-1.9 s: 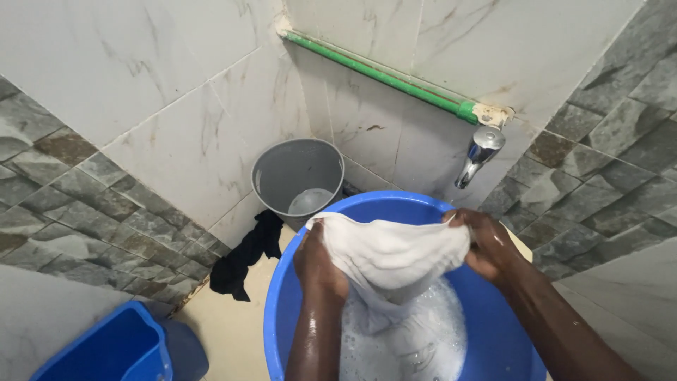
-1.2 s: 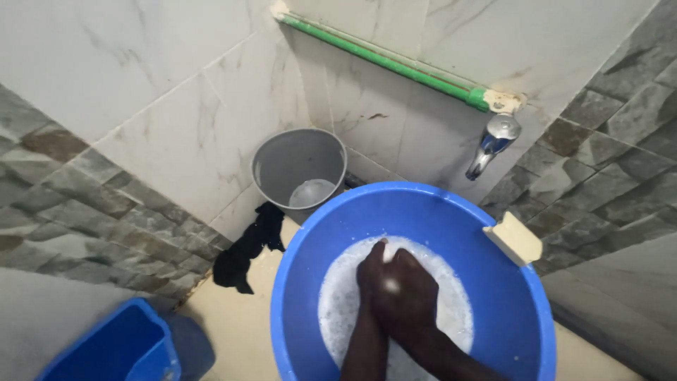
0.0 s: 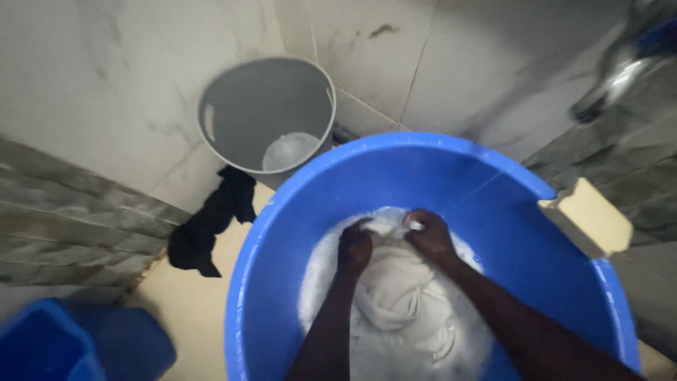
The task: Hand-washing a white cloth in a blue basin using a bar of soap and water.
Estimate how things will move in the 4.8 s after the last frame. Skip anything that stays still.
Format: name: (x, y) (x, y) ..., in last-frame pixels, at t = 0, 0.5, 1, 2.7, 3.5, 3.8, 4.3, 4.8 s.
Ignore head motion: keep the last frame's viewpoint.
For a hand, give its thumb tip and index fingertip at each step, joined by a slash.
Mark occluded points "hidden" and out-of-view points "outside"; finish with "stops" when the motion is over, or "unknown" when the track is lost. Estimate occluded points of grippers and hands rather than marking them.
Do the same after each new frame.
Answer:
white cloth: (400, 288) (407, 240) (406, 251) (394, 231) (394, 276) (400, 230) (409, 247) (421, 254)
left hand: (363, 231)/(366, 216) (379, 221)/(407, 225) (410, 244)/(389, 239) (390, 239)/(381, 220) (352, 259)/(349, 260) (405, 234)/(392, 215) (387, 197)/(414, 203) (392, 200)/(426, 201)
right hand: (401, 235)/(402, 218) (413, 221)/(412, 226) (422, 238)/(429, 249) (415, 212)/(418, 235) (375, 254)/(387, 251) (403, 217)/(406, 222) (417, 210)/(426, 218) (418, 188)/(417, 187)

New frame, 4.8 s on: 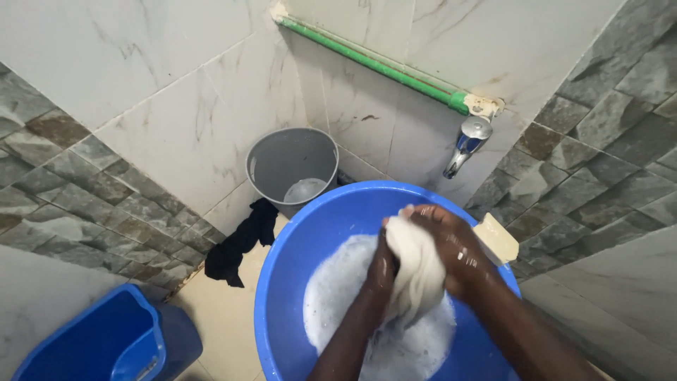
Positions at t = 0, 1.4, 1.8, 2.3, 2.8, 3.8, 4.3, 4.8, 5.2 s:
white cloth: (415, 270) (398, 258) (424, 254) (413, 233) (402, 242) (422, 252) (416, 244) (416, 207) (378, 220)
left hand: (387, 216)/(420, 218) (375, 182)/(409, 195) (388, 193)/(400, 213) (382, 200)/(428, 197) (419, 250)/(420, 227) (443, 277)/(443, 255) (438, 269)/(434, 253) (423, 239)/(403, 230) (434, 215)/(422, 217)
right hand: (412, 205)/(412, 203) (401, 231)/(393, 217) (407, 261)/(402, 229) (454, 213)/(468, 219) (406, 215)/(439, 219) (455, 201)/(384, 179) (386, 227)/(395, 210) (388, 213)/(409, 190) (412, 243)/(415, 221)

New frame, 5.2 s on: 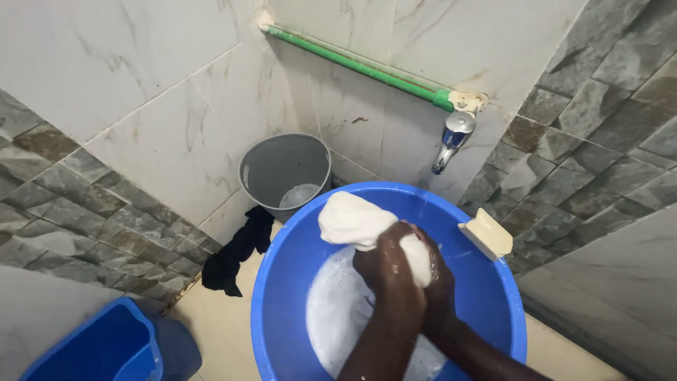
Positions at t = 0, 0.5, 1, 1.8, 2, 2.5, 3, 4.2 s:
white cloth: (365, 225) (387, 208) (406, 199) (384, 184) (374, 173) (330, 200) (386, 187) (376, 191)
left hand: (418, 218)/(408, 220) (423, 245)/(418, 227) (374, 270)/(381, 260) (420, 257)/(396, 250) (400, 238)/(386, 233) (408, 223)/(393, 226) (428, 255)/(429, 238) (425, 273)/(399, 261)
right hand: (400, 247)/(403, 225) (393, 284)/(388, 265) (417, 271)/(392, 248) (372, 229)/(383, 215) (381, 219)/(396, 190) (394, 249)/(396, 238) (393, 299)/(387, 272) (374, 256)/(390, 240)

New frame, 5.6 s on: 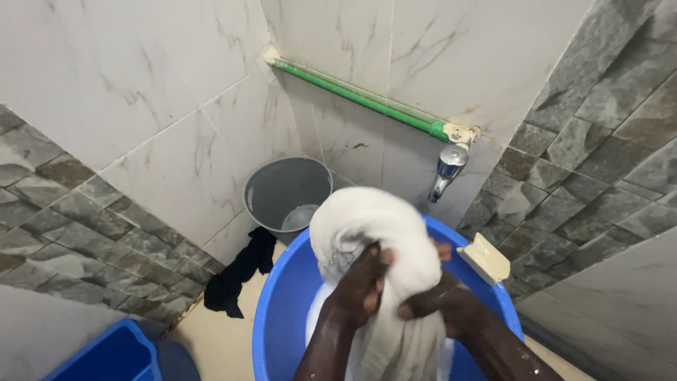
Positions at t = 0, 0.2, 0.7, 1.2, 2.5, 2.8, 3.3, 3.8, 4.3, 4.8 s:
white cloth: (391, 238) (395, 206) (389, 212) (348, 207) (403, 202) (404, 196) (400, 198) (415, 188) (396, 206) (398, 238)
left hand: (396, 257)/(420, 245) (401, 296)/(404, 269) (427, 298)/(407, 267) (408, 243)/(380, 224) (409, 297)/(414, 279) (434, 284)/(391, 232) (408, 264)/(384, 237) (379, 261)/(326, 217) (359, 246)/(349, 211) (341, 240)/(355, 215)
right hand: (403, 318)/(379, 287) (413, 271)/(388, 244) (378, 266)/(385, 246) (405, 275)/(402, 228) (398, 272)/(385, 236) (392, 264)/(389, 228) (376, 248)/(386, 226) (401, 251)/(412, 195) (401, 272)/(406, 223) (428, 243)/(413, 216)

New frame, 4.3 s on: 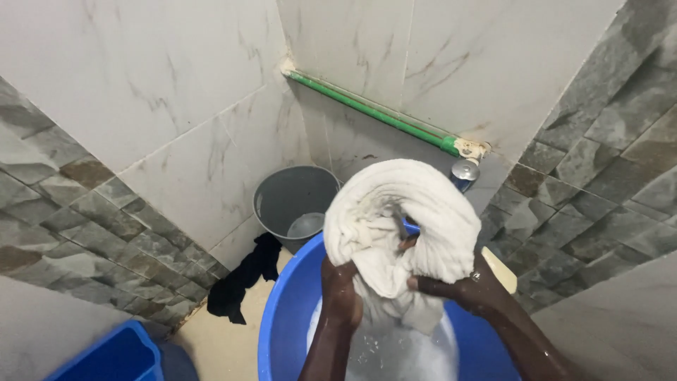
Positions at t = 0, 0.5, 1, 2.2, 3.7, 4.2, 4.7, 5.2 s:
white cloth: (407, 217) (409, 248) (375, 234) (417, 258) (388, 266) (399, 307) (391, 304) (405, 354)
left hand: (371, 255)/(360, 220) (354, 248)/(366, 225) (375, 243)/(371, 221) (395, 269)/(377, 271) (357, 270)/(331, 273) (371, 265)/(374, 268) (362, 282)/(358, 273) (391, 297)/(377, 280)
right hand: (411, 282)/(416, 234) (438, 254)/(423, 227) (392, 240)/(406, 212) (442, 211)/(418, 202) (428, 260)/(412, 217) (439, 307)/(422, 281) (415, 263)/(419, 253) (407, 286)/(416, 273)

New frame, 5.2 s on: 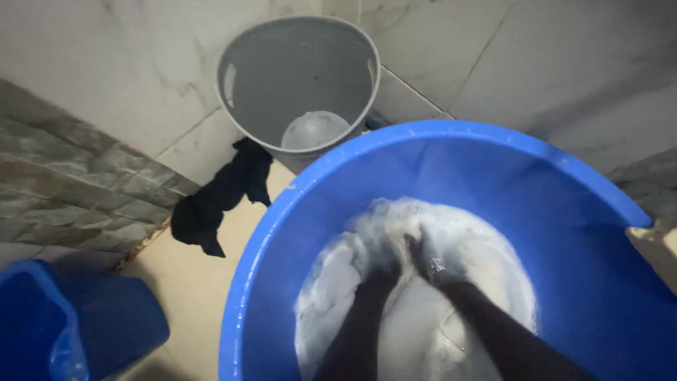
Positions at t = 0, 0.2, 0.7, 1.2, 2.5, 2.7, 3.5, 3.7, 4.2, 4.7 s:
white cloth: (413, 302) (424, 300) (425, 254) (422, 298) (439, 240) (440, 243) (397, 256) (410, 254) (404, 256) (395, 257)
left hand: (402, 247)/(388, 230) (387, 243)/(381, 236) (382, 228)/(379, 251) (404, 254)/(414, 260) (419, 265)/(391, 254) (418, 246)/(416, 237) (405, 232)/(404, 237) (404, 223)/(402, 229) (393, 227)/(389, 236) (387, 223)/(386, 231)
right hand: (418, 238)/(428, 225) (424, 235)/(429, 230) (461, 199)/(468, 224) (410, 217)/(419, 250) (473, 190)/(472, 190) (493, 187)/(492, 191) (414, 207)/(419, 225) (419, 205)/(429, 216) (414, 219)/(413, 210) (439, 209)/(431, 193)

